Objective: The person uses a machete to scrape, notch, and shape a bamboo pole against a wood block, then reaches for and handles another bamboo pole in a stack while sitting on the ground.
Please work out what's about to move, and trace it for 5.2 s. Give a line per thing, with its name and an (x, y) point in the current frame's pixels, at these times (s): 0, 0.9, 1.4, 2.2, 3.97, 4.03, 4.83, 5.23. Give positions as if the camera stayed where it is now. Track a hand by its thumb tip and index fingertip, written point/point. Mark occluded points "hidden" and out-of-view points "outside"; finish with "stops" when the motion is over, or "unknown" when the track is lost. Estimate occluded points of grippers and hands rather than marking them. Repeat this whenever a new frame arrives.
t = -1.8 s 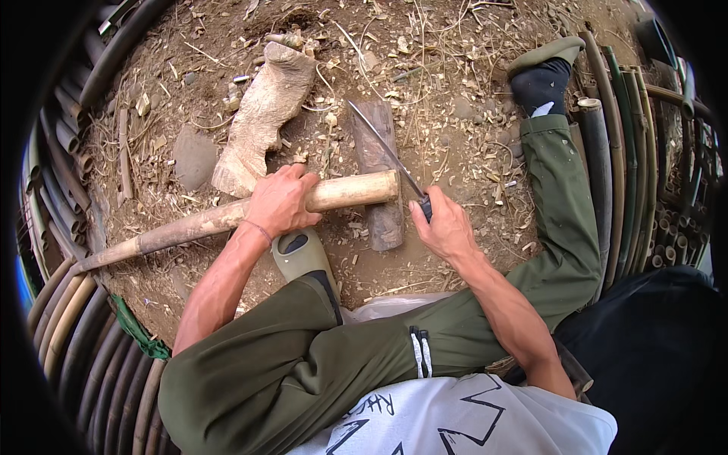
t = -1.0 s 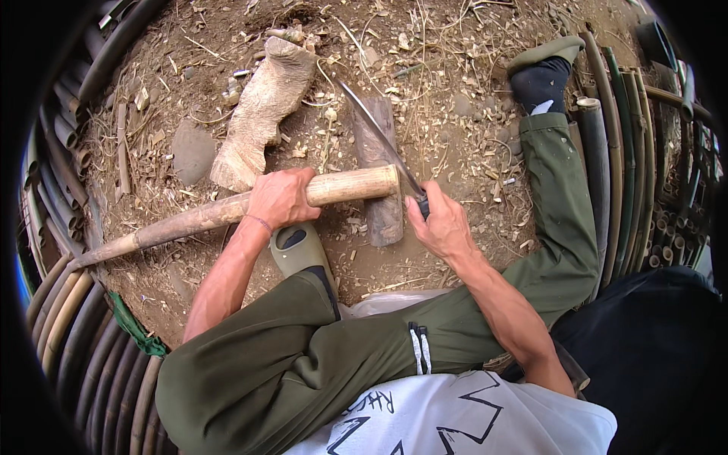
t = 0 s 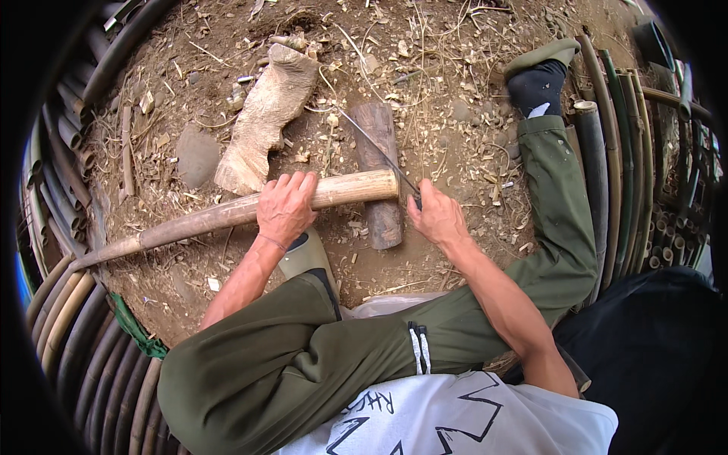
machete: (387, 160) (387, 156) (391, 126) (392, 134) (389, 173) (389, 166) (393, 169) (402, 155)
thick scraped bamboo pole: (222, 215) (220, 217) (223, 216) (222, 219) (223, 219) (223, 216) (225, 219) (206, 221)

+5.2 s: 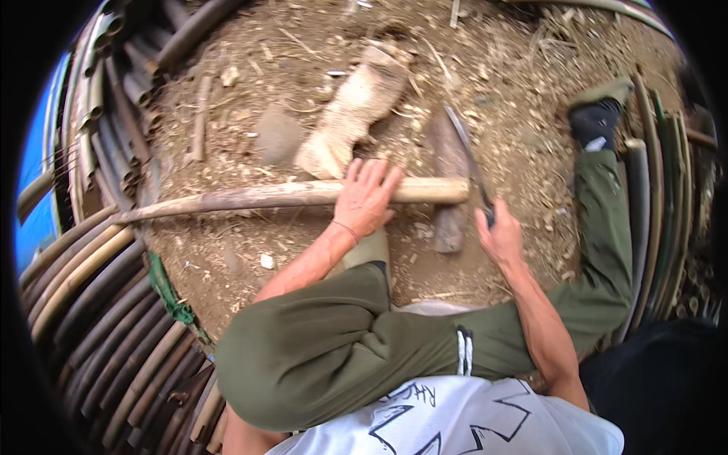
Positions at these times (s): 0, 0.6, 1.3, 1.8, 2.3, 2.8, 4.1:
machete: (474, 168) (574, 176) (598, 210) (401, 234) (587, 172) (566, 141) (509, 84)
thick scraped bamboo pole: (279, 195) (304, 179) (343, 66) hidden (455, 62) (453, 138) (480, 107)
left hand: (385, 204)/(390, 168) (278, 209)/(251, 176) (282, 142)/(262, 131) (48, 252)/(60, 216) (423, 92)/(374, 89) (350, 219)/(317, 187) (411, 174)/(401, 173)
right hand: (479, 212)/(490, 207) (568, 249)/(588, 230) (572, 206)/(593, 198) (434, 230)/(438, 211) (560, 198)/(565, 199) (554, 189)/(561, 184) (508, 121)/(523, 132)

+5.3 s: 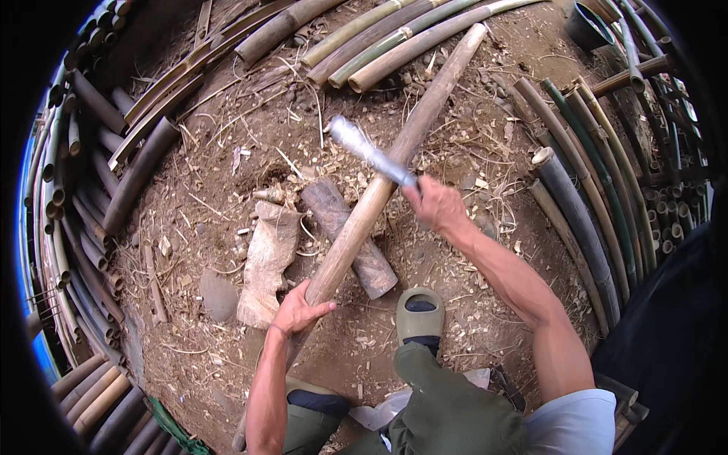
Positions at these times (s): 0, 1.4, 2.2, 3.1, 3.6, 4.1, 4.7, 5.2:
machete: (387, 166) (368, 225) (368, 222) (371, 216) (371, 208) (387, 169) (380, 183) (410, 141)
left hand: (335, 305)/(321, 284) (330, 306)/(307, 278) (333, 306)/(322, 280) (333, 310)/(318, 284) (331, 307)/(308, 282) (330, 310)/(314, 286) (328, 308)/(322, 285) (333, 305)/(331, 287)
right hand: (402, 198)/(422, 199) (396, 212)/(418, 210) (395, 209)/(417, 205) (399, 214)/(418, 205) (399, 200)/(420, 201) (405, 201)/(424, 202) (406, 196)/(426, 196) (417, 174)/(436, 178)

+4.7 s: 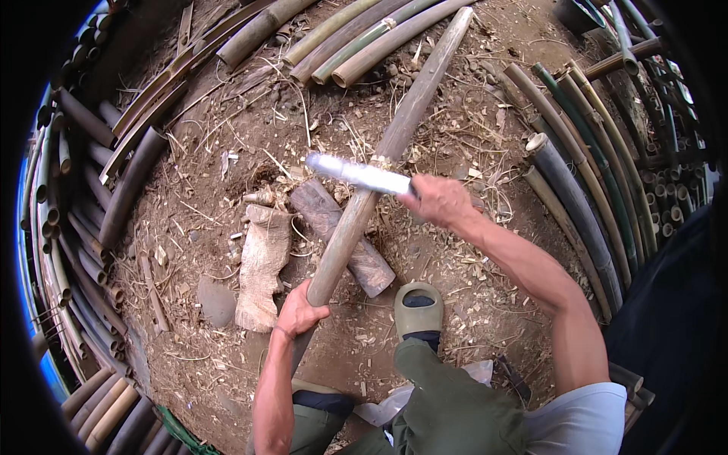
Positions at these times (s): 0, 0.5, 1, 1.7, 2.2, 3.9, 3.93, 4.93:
machete: (378, 180) (407, 136) (499, 107) (496, 219) (414, 191) (422, 169) (427, 162) (425, 168)
thick scraped bamboo pole: (370, 191) (381, 189) (379, 179) (392, 171) (414, 180) (416, 185) (418, 178) (420, 177)
left hand: (329, 307)/(323, 284) (335, 304)/(332, 285) (324, 331)/(301, 303) (334, 290)/(310, 256) (353, 307)/(332, 291) (345, 326)/(326, 304) (345, 326)/(327, 304) (346, 320)/(327, 302)
right hand: (405, 191)/(425, 191) (415, 170)/(435, 173) (509, 136)/(514, 153) (500, 238)/(488, 255) (427, 228)/(445, 218) (420, 216)/(441, 213) (419, 216)/(440, 215) (434, 198)/(453, 203)

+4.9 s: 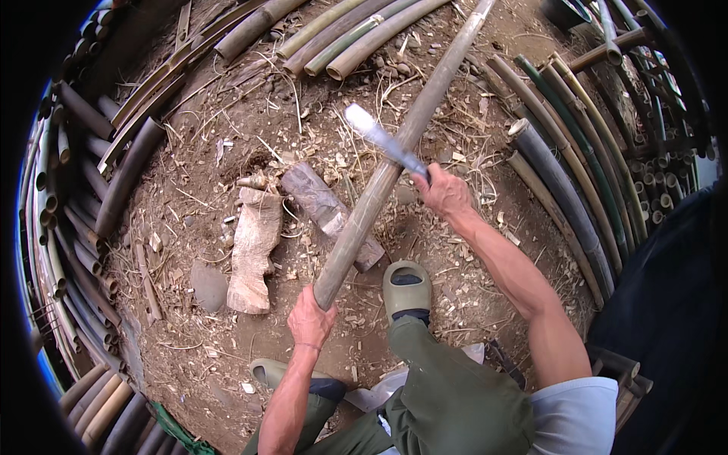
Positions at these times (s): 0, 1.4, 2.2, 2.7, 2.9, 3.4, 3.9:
machete: (398, 152) (412, 138) (382, 172) (369, 209) (368, 179) (408, 137) (374, 191)
left hand: (330, 305)/(310, 288) (331, 312)/(314, 291) (335, 310)/(319, 293) (332, 308)/(316, 288) (331, 306)/(309, 286) (327, 307)/(311, 286) (333, 312)/(327, 296)
right hand: (408, 180)/(427, 185) (410, 183)/(425, 188) (405, 186)/(423, 189) (394, 201)/(413, 196) (390, 207)/(409, 201) (399, 184)/(418, 186) (400, 204)/(420, 197)

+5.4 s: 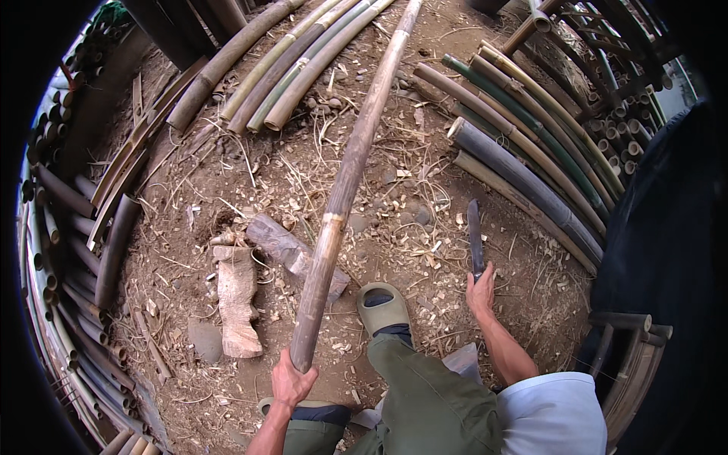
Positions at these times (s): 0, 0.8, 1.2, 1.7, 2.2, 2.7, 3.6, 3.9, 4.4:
thick scraped bamboo pole: (345, 188) (305, 132) (309, 48) stops
slender tan bamboo pole: (518, 136) (518, 136) (518, 136) (518, 136) (512, 114) (445, 215) (200, 386) (190, 389) (220, 363)
dark wood chopping block: (293, 256) (293, 256) (293, 256) (293, 256) (293, 256) (293, 256) (293, 256) (293, 256) (311, 282)
left hand: (315, 369)/(290, 349) (264, 300)/(233, 269) (199, 132)/(176, 116) (199, 330)/(190, 313) (226, 318)/(217, 300) (293, 223)/(320, 206) (159, 388)/(158, 399) (275, 335)/(258, 316) (273, 340)/(260, 324)
right hand: (469, 274)/(492, 260) (306, 149)/(323, 132) (415, 232)/(421, 212) (503, 136)/(509, 114) (479, 107)/(491, 89) (221, 312)/(165, 237) (389, 276)/(368, 260) (286, 325)/(268, 308) (340, 330)/(346, 292)

